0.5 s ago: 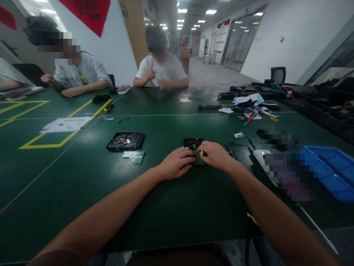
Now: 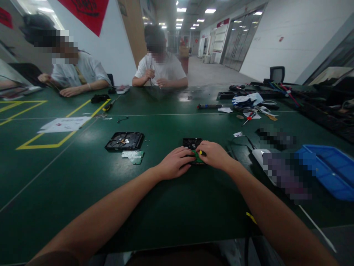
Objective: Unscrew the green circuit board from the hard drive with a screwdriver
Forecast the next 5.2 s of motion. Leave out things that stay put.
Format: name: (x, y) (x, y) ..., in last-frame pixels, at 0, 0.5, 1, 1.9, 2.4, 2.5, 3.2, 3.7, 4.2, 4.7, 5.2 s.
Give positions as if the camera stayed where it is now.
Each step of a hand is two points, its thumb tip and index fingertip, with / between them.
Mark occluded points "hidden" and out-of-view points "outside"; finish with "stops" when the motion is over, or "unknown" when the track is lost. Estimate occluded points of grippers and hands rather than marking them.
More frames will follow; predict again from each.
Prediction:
yellow and black screwdriver: (202, 153) (202, 152) (211, 137) (213, 136) (211, 133) (210, 134) (207, 137) stops
right hand: (201, 153)/(197, 152) (201, 152)/(197, 152) (211, 139)/(204, 129) (210, 137)/(210, 122) (208, 136)/(214, 119) (207, 137)/(210, 121) (204, 139)/(207, 123) (204, 139)/(207, 123) (204, 140)/(206, 124) (204, 140)/(205, 125) (203, 140)/(203, 126)

